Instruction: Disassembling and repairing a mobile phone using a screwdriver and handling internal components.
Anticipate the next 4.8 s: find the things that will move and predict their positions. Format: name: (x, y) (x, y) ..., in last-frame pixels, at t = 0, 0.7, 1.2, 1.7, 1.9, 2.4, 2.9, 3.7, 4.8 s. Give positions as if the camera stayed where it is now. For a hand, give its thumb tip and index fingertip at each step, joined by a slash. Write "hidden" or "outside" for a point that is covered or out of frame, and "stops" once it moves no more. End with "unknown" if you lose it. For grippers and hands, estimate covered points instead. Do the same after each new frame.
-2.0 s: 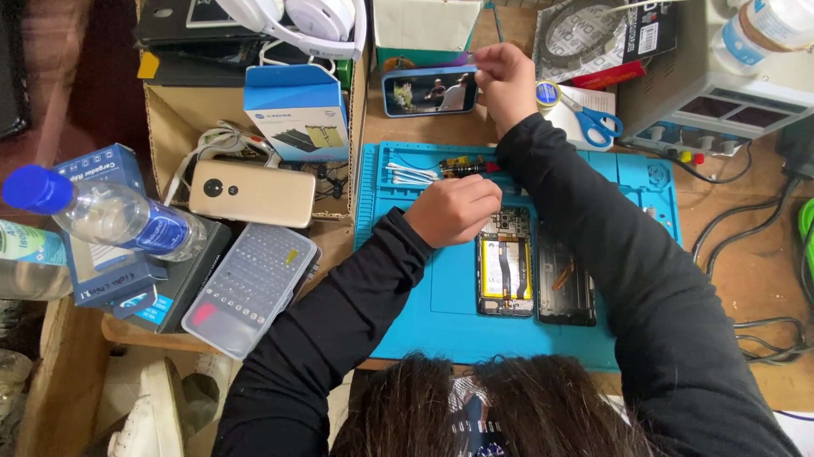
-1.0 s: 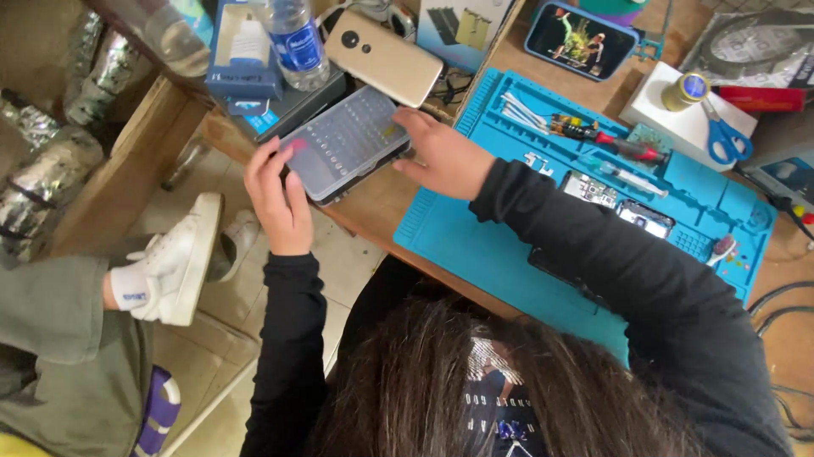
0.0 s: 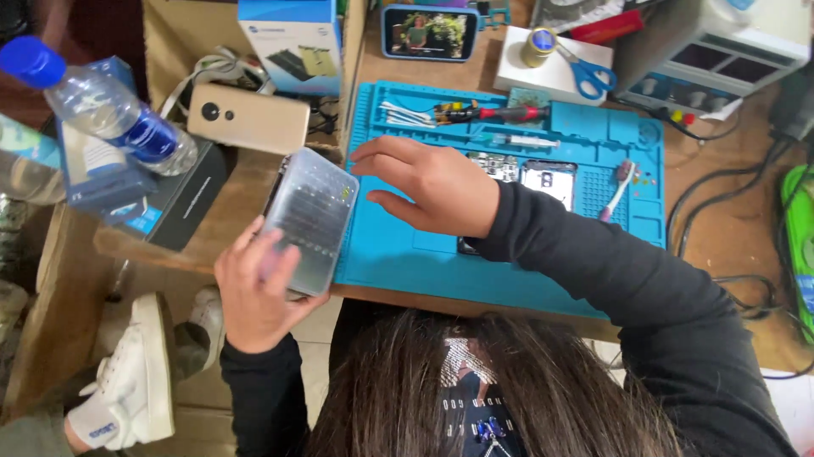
plastic tool case with clear lid: (307, 222) (394, 204) (426, 224) (417, 222) (419, 223) (419, 224) (416, 223) (417, 223) (409, 222)
left hand: (332, 279)/(296, 246) (426, 273)/(445, 264) (441, 291)/(453, 284) (419, 302)/(412, 241) (454, 308)/(439, 223) (451, 290)/(445, 231) (450, 286)/(443, 225) (451, 286)/(443, 227) (342, 284)/(280, 267)
right hand: (371, 197)/(353, 174) (420, 194)/(390, 185) (452, 225)/(441, 204) (453, 224)/(454, 212) (447, 217)/(448, 201) (435, 219)/(457, 191) (432, 205)/(447, 201) (429, 204)/(453, 222) (403, 192)/(412, 180)

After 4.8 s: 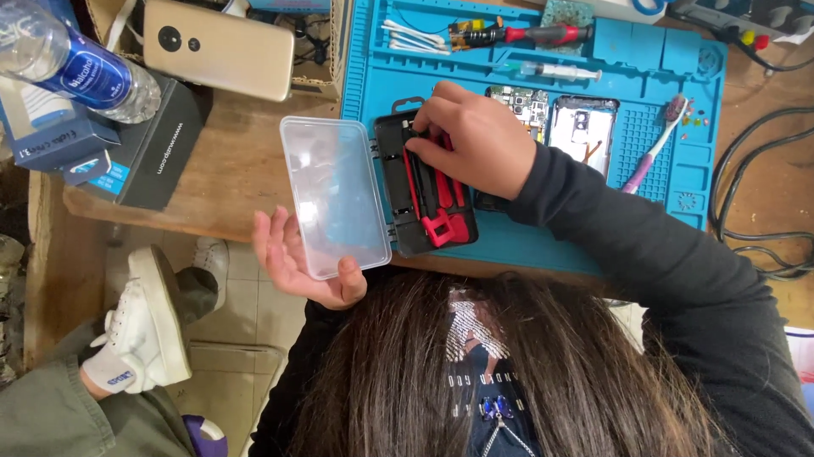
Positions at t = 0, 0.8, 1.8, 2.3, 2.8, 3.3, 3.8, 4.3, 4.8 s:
plastic tool case with clear lid: (420, 182) (421, 186) (421, 186) (421, 186) (422, 183) (423, 177) (412, 169) (354, 191) (355, 200)
black curved tweezers: (425, 182) (425, 182) (426, 180) (422, 171) (442, 84) (602, 77) (671, 112) (643, 171) (597, 186)
left hand: (345, 258)/(272, 244) (362, 245)/(311, 241) (362, 245)/(321, 240) (363, 246)/(321, 237) (366, 243)/(325, 235) (494, 276)/(487, 210) (476, 257)/(485, 214) (413, 266)/(391, 260) (385, 257)/(349, 185)
right hand: (412, 145)/(422, 129) (420, 128)/(424, 131) (410, 139)/(427, 145) (409, 110)/(427, 111) (448, 55)/(440, 65) outside/(595, 42) (679, 37)/(667, 41) (626, 117)/(623, 129) (575, 145)/(570, 155)

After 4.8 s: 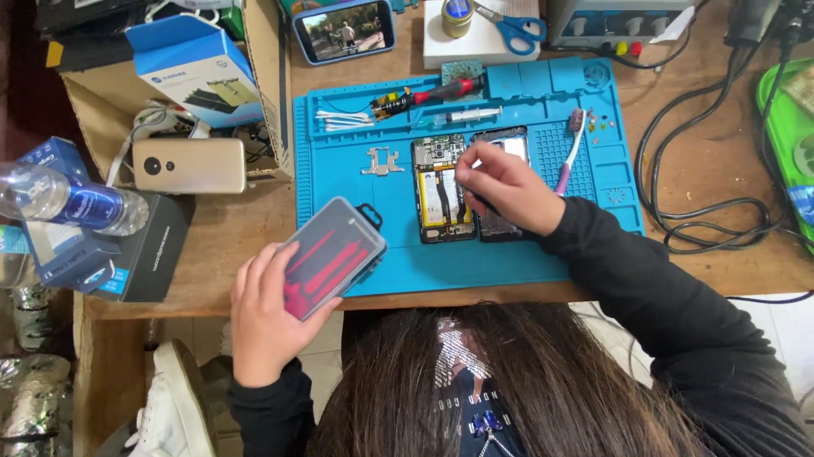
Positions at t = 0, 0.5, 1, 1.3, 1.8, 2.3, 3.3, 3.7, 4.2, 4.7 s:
plastic tool case with clear lid: (328, 259) (204, 272) (191, 269) (182, 273) stops
black curved tweezers: (487, 202) (496, 196) (536, 123) (528, 132) (501, 135) (498, 120) (481, 128) (486, 131) stops
left hand: (335, 301)/(291, 246) (240, 295)/(171, 271) (255, 242)/(233, 238) (345, 164)/(327, 144) (529, 272)/(552, 266) (494, 256)/(533, 246) (485, 246)/(526, 229) (496, 276)/(529, 242) (501, 280)/(532, 248) (498, 279)/(532, 250)
right hand: (461, 173)/(462, 181) (460, 179)/(461, 187) (521, 119)/(507, 106) (515, 133)/(511, 115) (481, 135)/(486, 128) (485, 126)/(487, 117) (488, 121)/(483, 125) (487, 126)/(486, 128) (491, 128)/(492, 132) (492, 129)/(491, 132)

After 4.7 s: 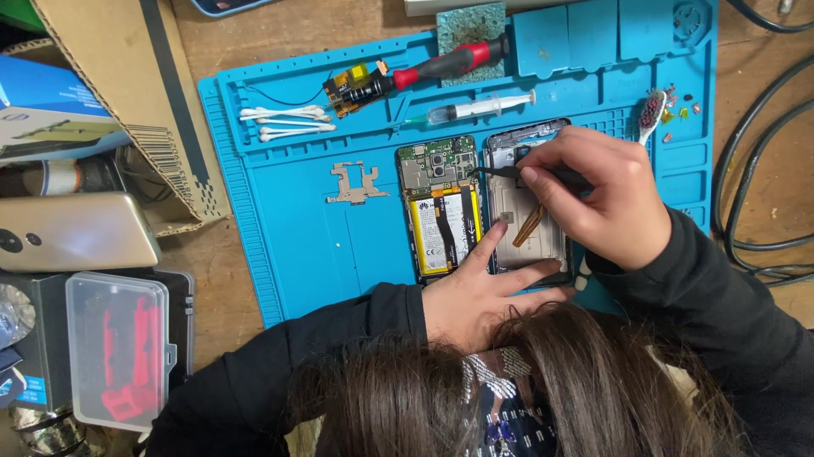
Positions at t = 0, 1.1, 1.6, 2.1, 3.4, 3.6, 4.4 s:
black curved tweezers: (521, 174) (526, 186) (525, 181) (513, 188) (506, 192) (504, 192) (494, 200)
left hand: (522, 341)/(567, 306) (519, 366)/(566, 308) (524, 353)/(568, 308) (525, 360)/(570, 306) (530, 352)/(570, 305) (526, 338)/(570, 307) (525, 333)/(571, 308)
right hand: (531, 169)/(529, 171) (509, 198)/(526, 179) (512, 186)/(521, 177) (500, 196)/(513, 181) (487, 203)/(496, 185) (485, 200)/(492, 185) (487, 204)/(491, 194)

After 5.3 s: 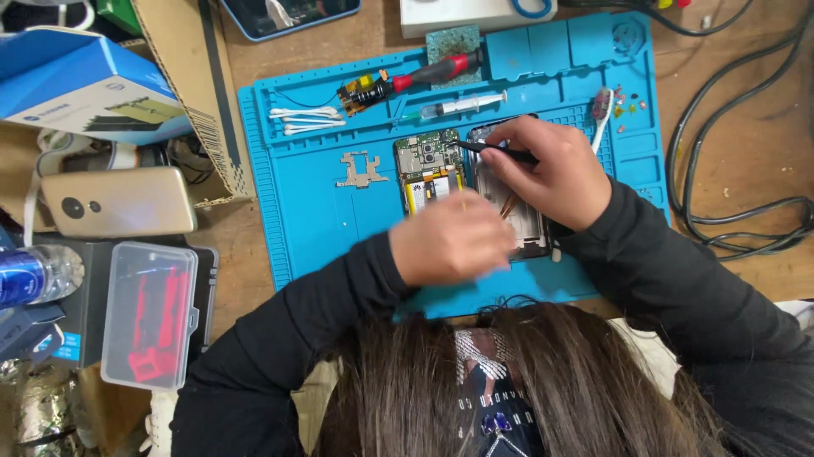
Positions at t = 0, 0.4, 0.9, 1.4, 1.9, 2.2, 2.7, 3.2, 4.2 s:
black curved tweezers: (496, 151) (508, 141) (510, 141) (506, 140) (505, 138) (502, 132) (501, 134) (501, 141) (476, 224)
left hand: (510, 260)/(514, 248) (401, 138)/(391, 124) (397, 154)/(385, 133) (398, 153)/(386, 133) (400, 154)/(388, 132) (402, 154)/(388, 135) (405, 154)/(392, 138) (407, 160)/(395, 137) (412, 154)/(399, 135)
right hand: (484, 151)/(487, 136) (498, 140)/(500, 130) (499, 140)/(498, 130) (499, 137)/(498, 132) (494, 132)/(492, 127) (494, 132)/(495, 120) (495, 126)/(495, 125) (492, 136)/(488, 136) (478, 206)/(484, 219)

